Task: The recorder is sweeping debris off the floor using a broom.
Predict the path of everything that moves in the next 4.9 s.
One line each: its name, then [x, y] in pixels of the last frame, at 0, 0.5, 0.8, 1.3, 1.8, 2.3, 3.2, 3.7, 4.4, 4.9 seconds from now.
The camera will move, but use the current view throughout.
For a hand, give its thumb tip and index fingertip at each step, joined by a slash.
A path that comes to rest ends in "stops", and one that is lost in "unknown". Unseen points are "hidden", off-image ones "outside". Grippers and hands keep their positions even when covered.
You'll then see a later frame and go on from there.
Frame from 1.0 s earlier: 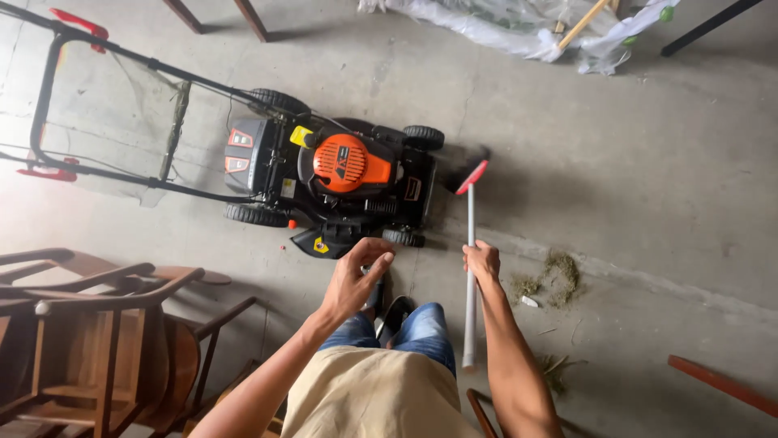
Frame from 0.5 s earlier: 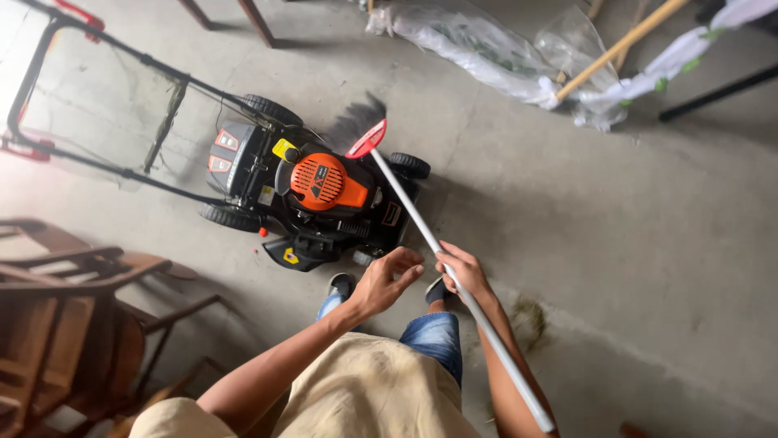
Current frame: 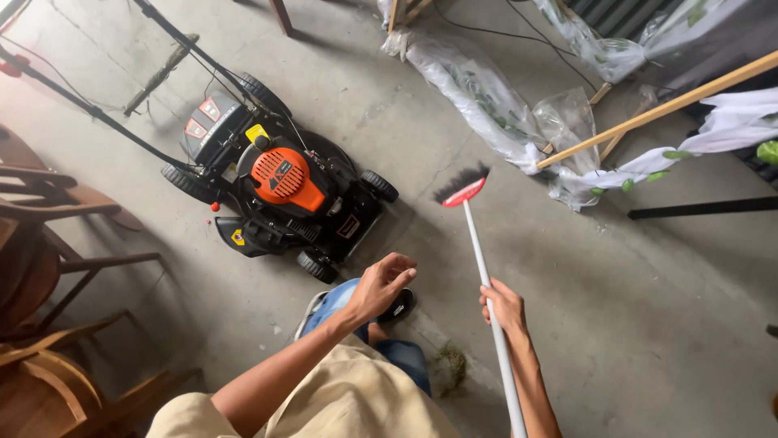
red-headed broom with white handle: [481, 265] [428, 182] [407, 136] [442, 104] [386, 79] [391, 29] [363, 42] [384, 10] [396, 10] [396, 40]
left hand: [414, 272]/[411, 265] [417, 209]/[415, 207] [414, 144]/[411, 143] [393, 101]/[390, 105] [430, 9]/[425, 17] [393, 35]/[391, 42] [379, 17]/[376, 24] [417, 12]/[414, 22] [431, 16]/[427, 24] [448, 31]/[444, 41]
right hand: [483, 288]/[484, 278] [451, 211]/[449, 215] [432, 158]/[429, 161] [471, 116]/[474, 119] [438, 79]/[439, 82] [452, 6]/[448, 16] [403, 14]/[408, 12] outside outside [447, 6]/[443, 7]

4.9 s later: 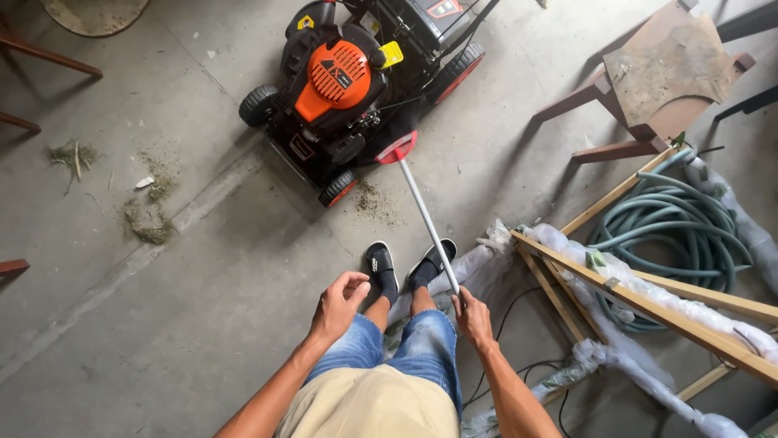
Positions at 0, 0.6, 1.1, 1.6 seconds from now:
red-headed broom with white handle: [432, 229] [452, 226] [438, 233] [443, 249]
right hand: [451, 295]/[453, 290] [476, 294]/[478, 287] [479, 296]/[479, 288] [477, 299]/[481, 300]

